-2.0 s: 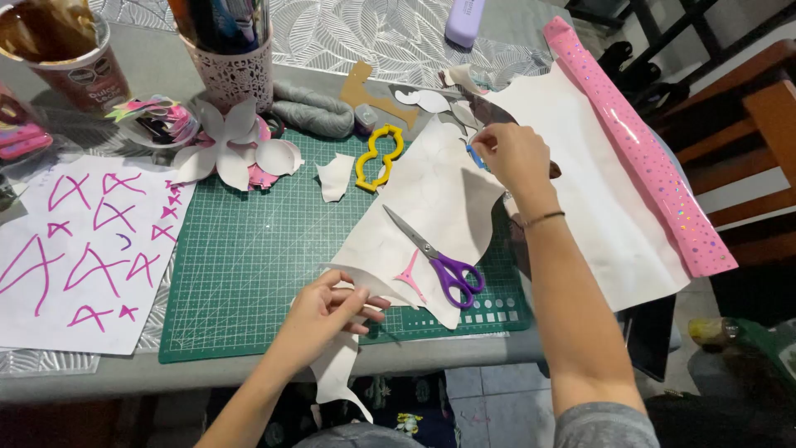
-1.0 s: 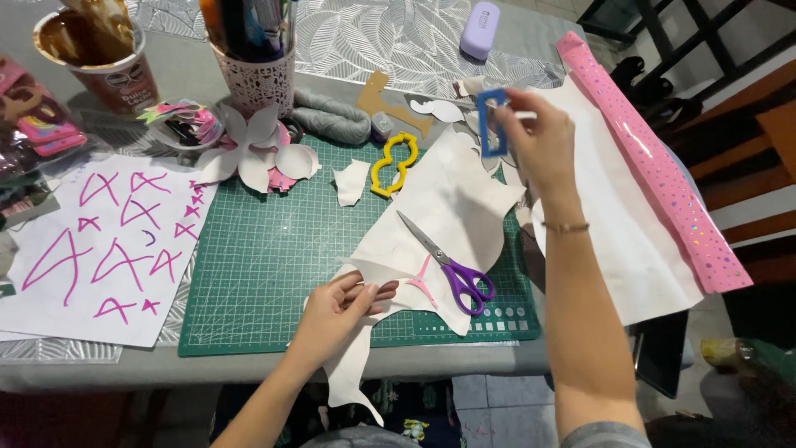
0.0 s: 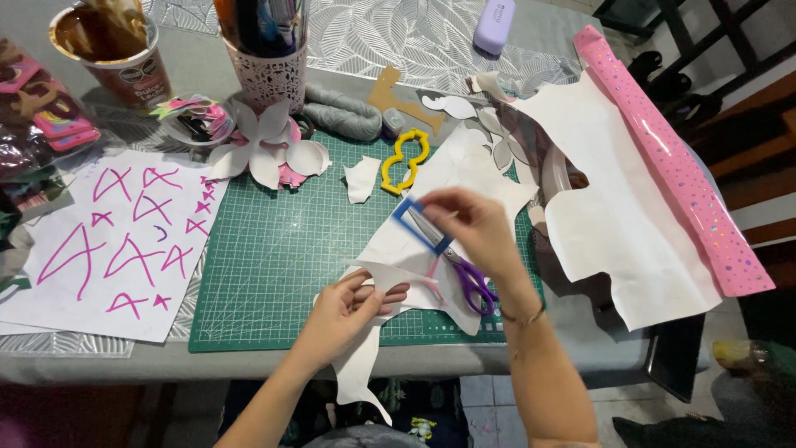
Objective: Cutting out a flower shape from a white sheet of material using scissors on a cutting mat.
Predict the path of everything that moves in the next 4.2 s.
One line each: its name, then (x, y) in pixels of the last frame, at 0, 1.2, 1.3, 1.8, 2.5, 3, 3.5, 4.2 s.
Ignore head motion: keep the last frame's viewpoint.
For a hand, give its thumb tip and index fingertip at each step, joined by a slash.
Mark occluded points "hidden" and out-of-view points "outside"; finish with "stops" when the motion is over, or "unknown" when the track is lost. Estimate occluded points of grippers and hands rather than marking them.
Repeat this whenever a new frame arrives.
purple-handled scissors: (455, 260) (455, 260) (455, 260) (457, 265) (503, 322) (500, 365) (540, 344) (503, 419)
white sheet with traced flowers and pink reverse: (435, 243) (435, 243) (435, 243) (435, 243) (428, 277) (452, 280) (460, 277) (547, 262)
blue rectangular plastic cutter: (423, 225) (509, 158) stops
thin pink and white scrap: (413, 279) (538, 385) (544, 411) hidden hidden hidden hidden hidden
left hand: (387, 297)/(396, 273) outside/(548, 413) outside/(543, 409) (289, 337)/(293, 317) (370, 319)/(380, 302) (382, 313)/(391, 290) (421, 343)/(422, 341) (489, 329)/(474, 303)
right hand: (420, 215)/(418, 202) (518, 364)/(528, 358) (543, 408)/(544, 390) (482, 295)/(477, 271) (470, 339)/(478, 335) (448, 375)/(478, 382) (493, 358)/(515, 357) outside/(466, 438)

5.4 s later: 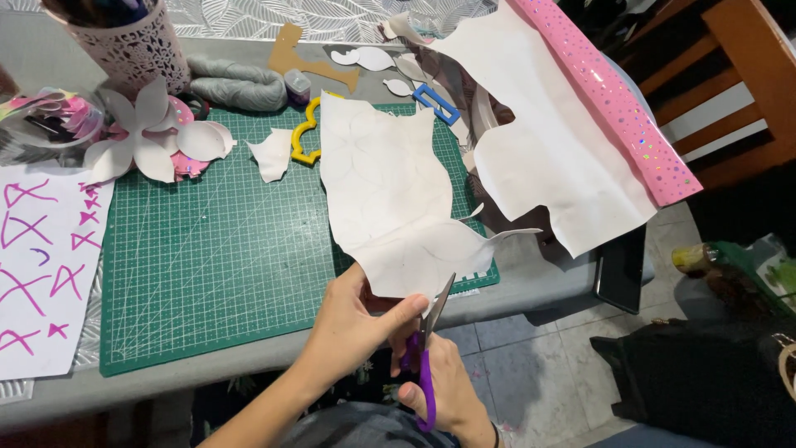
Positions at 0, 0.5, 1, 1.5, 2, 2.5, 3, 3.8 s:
white sheet with traced flowers and pink reverse: (393, 199) (393, 199) (393, 202) (381, 206) (378, 210) stops
left hand: (423, 301)/(403, 276) (425, 300)/(405, 278) (420, 289)/(410, 267) (429, 297)/(408, 292) (432, 302)/(412, 306) (430, 303)/(411, 307) (423, 299)/(406, 312) (418, 306)/(398, 329)
right hand: (406, 385)/(397, 374) (403, 384)/(405, 371) (405, 379)/(411, 371) (409, 383)/(404, 379) (417, 384)/(410, 376) (412, 383)/(402, 386) (410, 380)/(393, 387) (415, 384)/(404, 392)

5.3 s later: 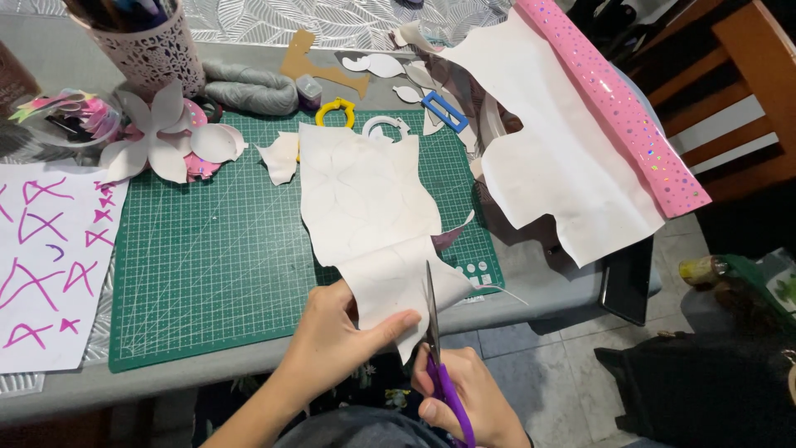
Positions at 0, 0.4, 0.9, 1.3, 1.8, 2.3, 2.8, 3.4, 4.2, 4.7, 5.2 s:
purple-handled scissors: (437, 358) (432, 353) (434, 355) (435, 357) (436, 357) (471, 372) (499, 310) (542, 269) (485, 314) (432, 323) (436, 302)
white sheet with traced flowers and pink reverse: (376, 224) (374, 224) (372, 226) (369, 229) (368, 229) (352, 221) (359, 236) (344, 232) (316, 244) (306, 247) (294, 288)
left hand: (410, 319)/(396, 304) (409, 318)/(398, 290) (410, 328)/(396, 304) (408, 332)/(394, 305) (408, 332)/(387, 310) (386, 297)/(364, 264) (366, 333)/(367, 336) (426, 263)/(397, 266) (406, 254)/(385, 270) (415, 268)/(413, 260) (436, 277)/(429, 263)
right hand: (420, 403)/(432, 396) (424, 404)/(430, 387) (433, 415)/(432, 392) (425, 412)/(440, 393) (417, 410)/(443, 396) (438, 425)/(452, 394) (445, 312)/(454, 310) (475, 276)/(486, 274) (447, 333)/(452, 341) (409, 341)/(411, 328) (397, 335)/(408, 334)

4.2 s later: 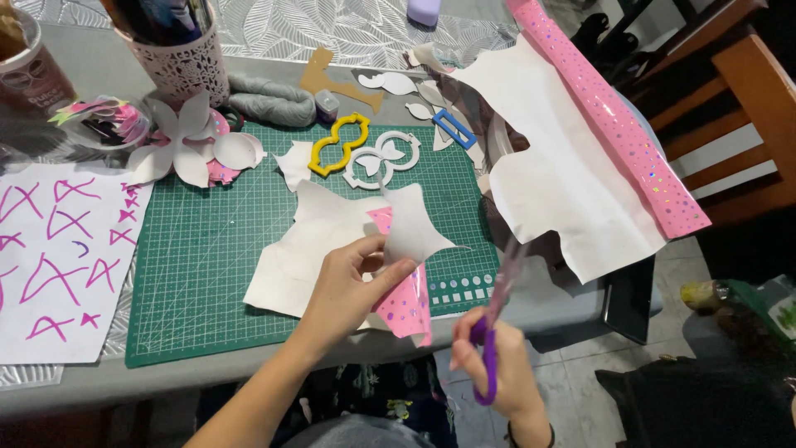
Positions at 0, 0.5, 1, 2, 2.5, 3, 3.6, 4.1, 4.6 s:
purple-handled scissors: (489, 324) (436, 332) (440, 312) (446, 312) (445, 316) (446, 323) (444, 332) (447, 335) (453, 338)
white sheet with traced flowers and pink reverse: (330, 249) (320, 252) (307, 290) (307, 295) (305, 297) stops
left hand: (415, 262)/(394, 277) (424, 275)/(421, 268) (443, 285)/(436, 271) (450, 290)/(443, 275) (447, 286)/(436, 303) (448, 288)/(445, 289) (444, 285)/(429, 304) (440, 285)/(425, 308) (441, 285)/(411, 313)
right hand: (452, 341)/(456, 349) (414, 348)/(416, 336) (402, 342)/(413, 342) (404, 348)/(426, 358) (404, 348)/(420, 354) (408, 351)/(429, 358) (415, 356)/(423, 353) (413, 359)/(422, 353) (428, 370)/(447, 365)

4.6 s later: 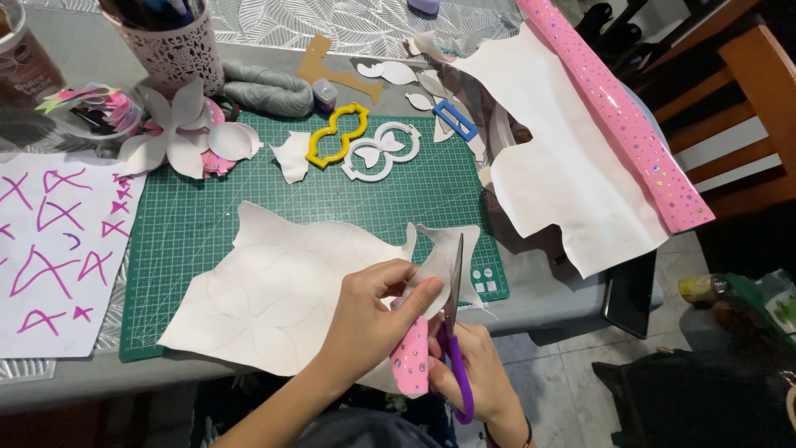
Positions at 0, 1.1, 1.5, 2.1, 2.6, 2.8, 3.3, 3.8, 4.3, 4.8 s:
purple-handled scissors: (451, 333) (456, 331) (460, 330) (448, 330) (456, 343) (463, 330) (462, 322) (493, 265) (482, 241) (411, 110)
white sheet with traced flowers and pink reverse: (296, 292) (294, 293) (295, 293) (296, 292) (292, 290) (281, 281) (282, 277) (280, 280) (284, 284) (273, 283)
white pointed offcut: hidden hidden hidden hidden hidden hidden hidden (450, 267) (441, 270) (344, 142)
left hand: (439, 280)/(408, 308) (440, 281)/(431, 304) (443, 285)/(433, 306) (444, 284)/(442, 307) (431, 276)/(428, 299) (433, 291)/(430, 311) (430, 281)/(409, 310) (411, 269)/(412, 274) (381, 297)/(377, 313) (356, 316)/(361, 312)
right hand: (426, 365)/(445, 360) (430, 363)/(450, 360) (436, 363)/(462, 358) (414, 351)/(436, 368) (432, 380)/(459, 376) (445, 369)/(469, 363) (446, 360)/(471, 356) (455, 282)/(481, 283) (458, 261)/(477, 262) (367, 142)/(390, 136)

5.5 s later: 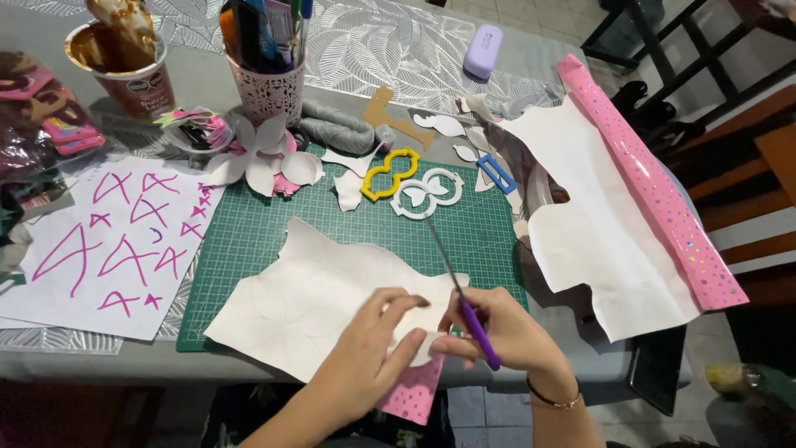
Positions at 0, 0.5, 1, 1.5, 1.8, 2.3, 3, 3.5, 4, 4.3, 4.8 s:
purple-handled scissors: (463, 300) (662, 361) (547, 378) (486, 320) (489, 338) (448, 377) (449, 378) (451, 382) stops
white sheet with traced flowers and pink reverse: (330, 299) (421, 315) (444, 292) (390, 252) (394, 253) (391, 254) (393, 253) (394, 254) (398, 260) stops
left hand: (421, 330)/(428, 307) (427, 388)/(452, 353) (424, 253)/(437, 248) (428, 328)/(424, 321) (429, 313)/(428, 312) (439, 328)/(432, 297) (441, 333)/(427, 326) (443, 333)/(430, 323) (446, 327)/(423, 314) (451, 334)/(440, 341) (449, 333)/(435, 329)
right hand: (434, 350)/(464, 335) (645, 416)/(646, 396) (484, 399)/(512, 397) (432, 327)/(464, 335) (458, 366)/(462, 363) (431, 426)/(434, 405) (429, 420)/(431, 400) (431, 418)/(439, 409) (433, 418)/(438, 409) (437, 416)/(429, 402) (435, 412)/(436, 408)

